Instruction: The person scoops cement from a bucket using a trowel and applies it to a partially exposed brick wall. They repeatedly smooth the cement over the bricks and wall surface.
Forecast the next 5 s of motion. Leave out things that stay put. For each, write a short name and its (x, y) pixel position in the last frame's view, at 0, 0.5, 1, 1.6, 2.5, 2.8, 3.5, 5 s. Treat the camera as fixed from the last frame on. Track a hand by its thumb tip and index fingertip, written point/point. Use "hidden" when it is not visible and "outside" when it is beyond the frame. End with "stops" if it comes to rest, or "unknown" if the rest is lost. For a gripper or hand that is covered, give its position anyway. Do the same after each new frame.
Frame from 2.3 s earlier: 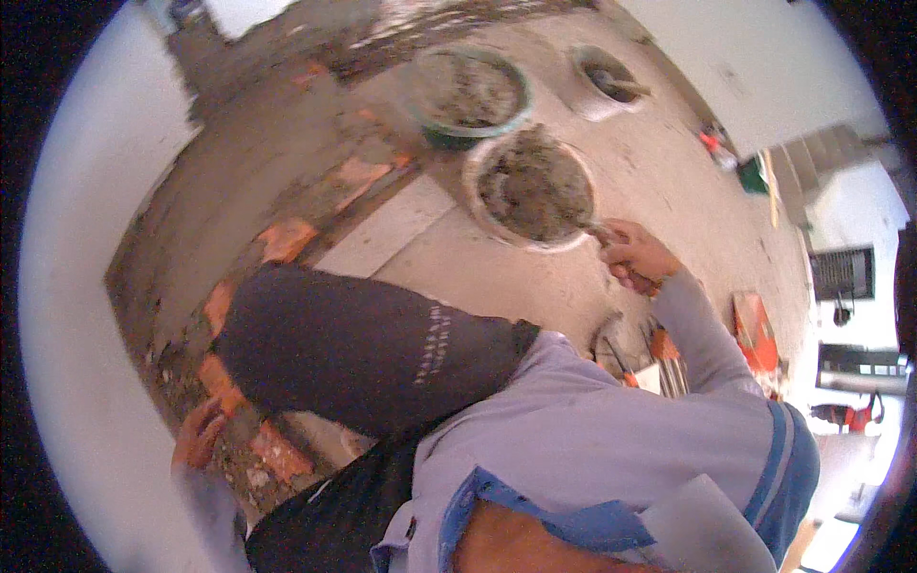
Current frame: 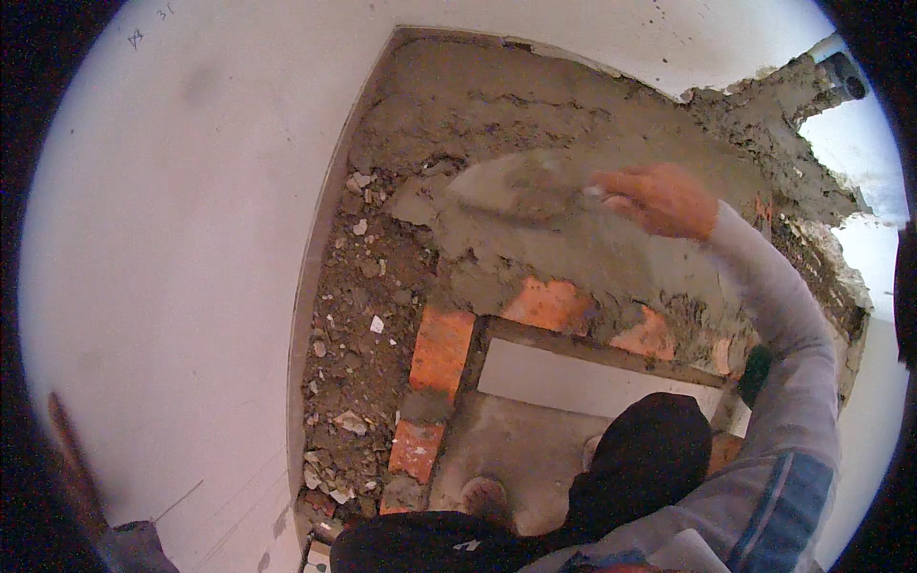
metal trowel with wooden handle: (533, 193) (577, 193) (564, 142) (841, 445) (816, 496) (820, 477) (584, 485) (548, 418)
white bucket with wire handle: (745, 473) (745, 473) (745, 473) (745, 473) (716, 512) (693, 493) (549, 455) (548, 440)
right hand: (619, 199)/(604, 181) (629, 207)/(630, 195) (602, 188)/(613, 170) (791, 466)/(798, 463) (784, 506)/(783, 503) (768, 506)/(766, 499) (594, 496)/(600, 486) (600, 414)/(598, 404)

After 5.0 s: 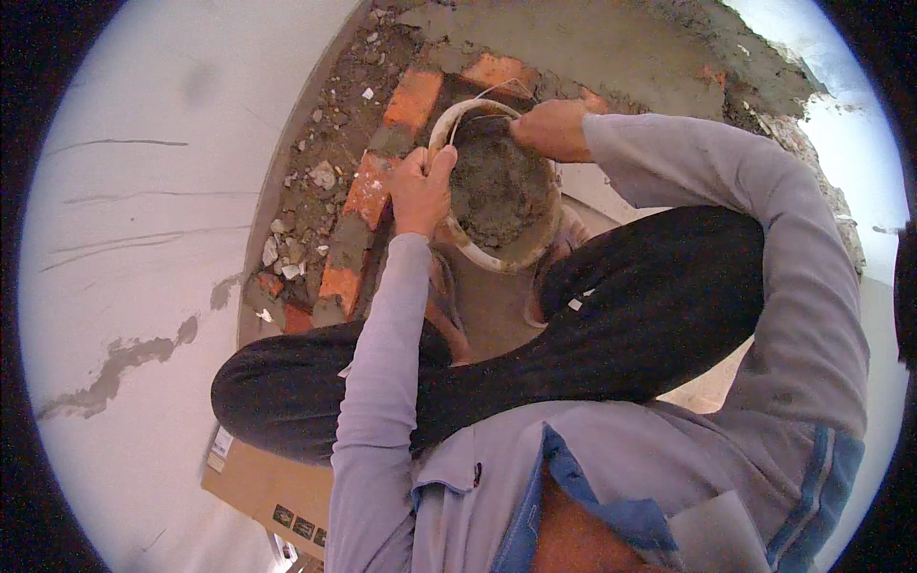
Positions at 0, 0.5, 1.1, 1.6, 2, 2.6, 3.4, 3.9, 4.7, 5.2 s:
metal trowel with wooden handle: (490, 140) (510, 186) (515, 196) (512, 75) outside (495, 1) (514, 129) (506, 211) (497, 128) outside
white bucket with wire handle: (494, 186) (492, 187) (473, 184) (469, 194) (474, 198) (466, 200) (499, 182) (474, 190) (464, 208) (467, 217)
left hand: (451, 151)/(433, 180) (451, 146)/(445, 170) (417, 148)/(417, 172) (396, 165)/(397, 190) (399, 168)/(400, 190) (394, 174)/(394, 194) (450, 144)/(443, 165) (414, 163)/(414, 179) (386, 199)/(394, 201) (383, 207)/(388, 215)
right hand: (538, 141)/(537, 136) (557, 203)/(549, 195) (575, 218)/(578, 204) (589, 108)/(586, 105) (496, 1)/outside (510, 11)/(531, 22) (566, 145)/(559, 137) (566, 220)/(545, 215) (583, 136)/(577, 121) outside

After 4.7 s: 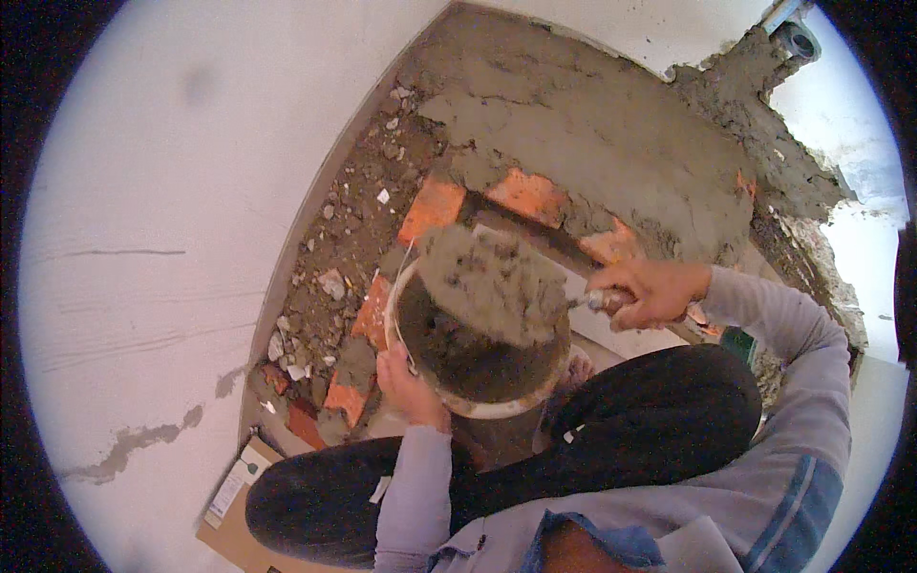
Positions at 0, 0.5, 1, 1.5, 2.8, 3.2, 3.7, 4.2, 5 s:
metal trowel with wooden handle: (523, 294) (489, 36) (491, 35) (516, 43) (649, 136) (509, 267) (518, 342) (548, 300) (540, 45)
white bucket with wire handle: (477, 341) (477, 331) (473, 322) (475, 329) (488, 324) (490, 332) (489, 337) (480, 334) (485, 312)
left hand: (398, 347)/(407, 346) (396, 354)/(400, 360) (394, 340)/(401, 349) (394, 348)/(396, 352) (416, 313)/(418, 308) (434, 308)/(430, 321) (437, 313)/(432, 330) (402, 324)/(405, 336) (405, 296)/(407, 310)
right hand: (613, 314)/(610, 296) (524, 51)/(524, 43) (510, 38)/(519, 37) (544, 61)/(553, 61) (714, 172)/(710, 145) (562, 278)/(540, 263) (572, 359)/(562, 347) (624, 316)/(616, 300) (562, 70)/(568, 71)

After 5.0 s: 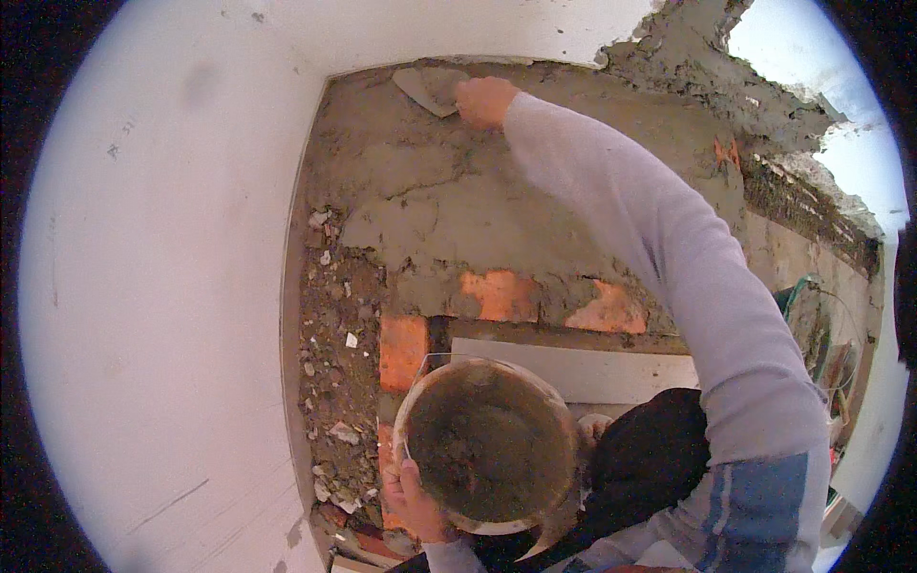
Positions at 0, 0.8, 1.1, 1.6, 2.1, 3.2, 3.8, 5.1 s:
metal trowel with wooden handle: (434, 90) (612, 183) (477, 405) (507, 418) (535, 423) (566, 153) (559, 103) (669, 212)
white bucket with wire handle: (486, 444) (489, 453) (487, 469) (502, 474) (518, 480) (490, 451) (489, 448) (492, 460)
left hand: (406, 462)/(413, 470) (417, 469)/(416, 462) (419, 469)/(424, 472) (443, 464)/(442, 472) (468, 471)/(465, 479) (409, 476)/(418, 477) (408, 467)/(414, 475) (420, 472)/(416, 460)
right hand: (472, 110)/(479, 106) (694, 211)/(687, 180) (565, 399)/(540, 390) (584, 419)/(556, 411) (589, 412)/(570, 412) (623, 166)/(628, 182) (592, 112)/(596, 104) (717, 252)/(721, 234)

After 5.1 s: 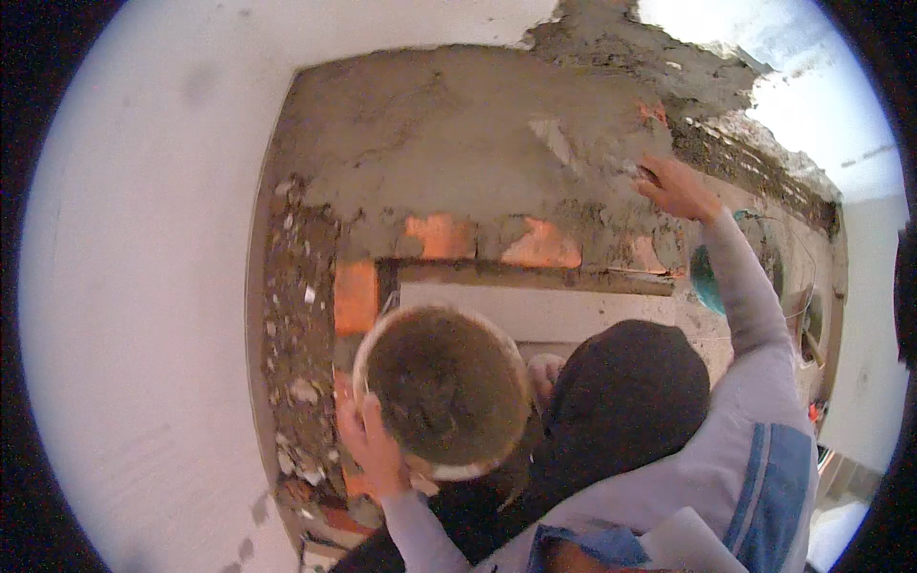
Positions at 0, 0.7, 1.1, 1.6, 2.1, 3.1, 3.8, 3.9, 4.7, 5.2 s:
metal trowel with wooden handle: (590, 155) (421, 344) (447, 356) (454, 314) (493, 344) (486, 362) (408, 87) (401, 109) (389, 133) (522, 109)
white bucket with wire handle: (441, 391) (447, 399) (443, 405) (467, 394) (477, 407) (438, 403) (421, 400) (428, 394) (435, 382) (453, 376)
left hand: (370, 402)/(367, 395) (376, 377)/(375, 382) (371, 387)/(373, 393) (417, 359)/(409, 368) (434, 371)/(425, 378) (365, 423)/(371, 420) (356, 447)/(367, 448) (358, 432)/(368, 438) (372, 408)/(374, 423) (408, 399)/(386, 377)
right hand: (640, 184)/(643, 170) (472, 332)/(449, 323) (501, 345)/(479, 338) (508, 321)/(506, 310) (551, 341)/(539, 340) (577, 365)/(568, 349) (448, 109)/(449, 103) (429, 116)/(436, 114) (412, 153)/(425, 148) (565, 148)/(563, 128)

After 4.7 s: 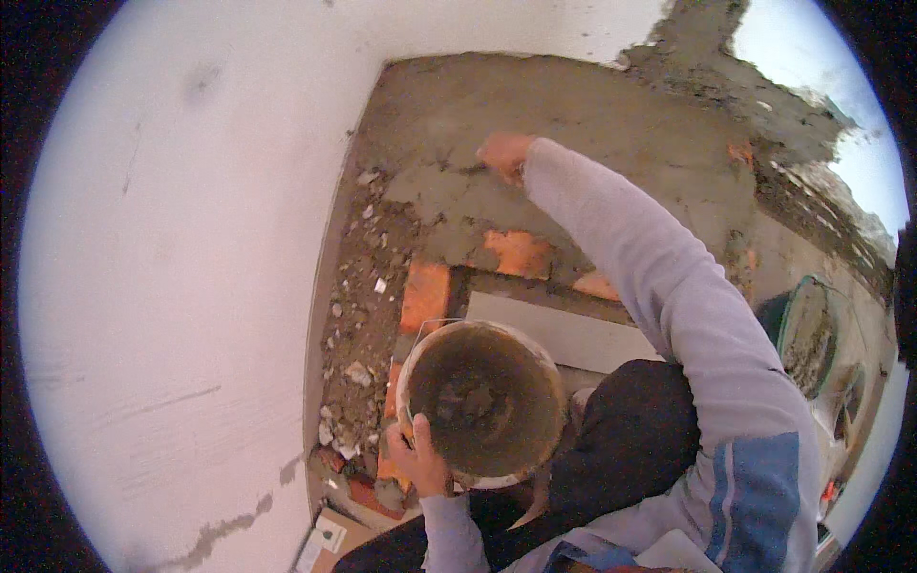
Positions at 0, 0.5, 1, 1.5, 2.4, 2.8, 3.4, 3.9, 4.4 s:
metal trowel with wooden handle: (461, 149) (597, 136) (622, 129) (513, 342) (516, 349) (545, 353) (520, 368) (557, 357) (531, 426)
white bucket with wire handle: (481, 403) (500, 401) (498, 410) (510, 401) (513, 406) (527, 405) (516, 404) (527, 412) (514, 425)
left hand: (418, 420)/(417, 432) (454, 417)/(436, 393) (466, 426)/(440, 404) (453, 386)/(453, 393) (464, 382)/(461, 382) (489, 374)/(480, 373) (468, 374)/(463, 375) (511, 389)/(503, 378) (477, 413)/(474, 410)
right hand: (483, 171)/(497, 166) (637, 181)/(637, 160) (682, 196)/(677, 164) (573, 365)/(550, 342) (589, 376)/(560, 350) (613, 380)/(588, 357) (580, 388)/(552, 373) (603, 392)/(591, 376) (596, 438)/(589, 433)

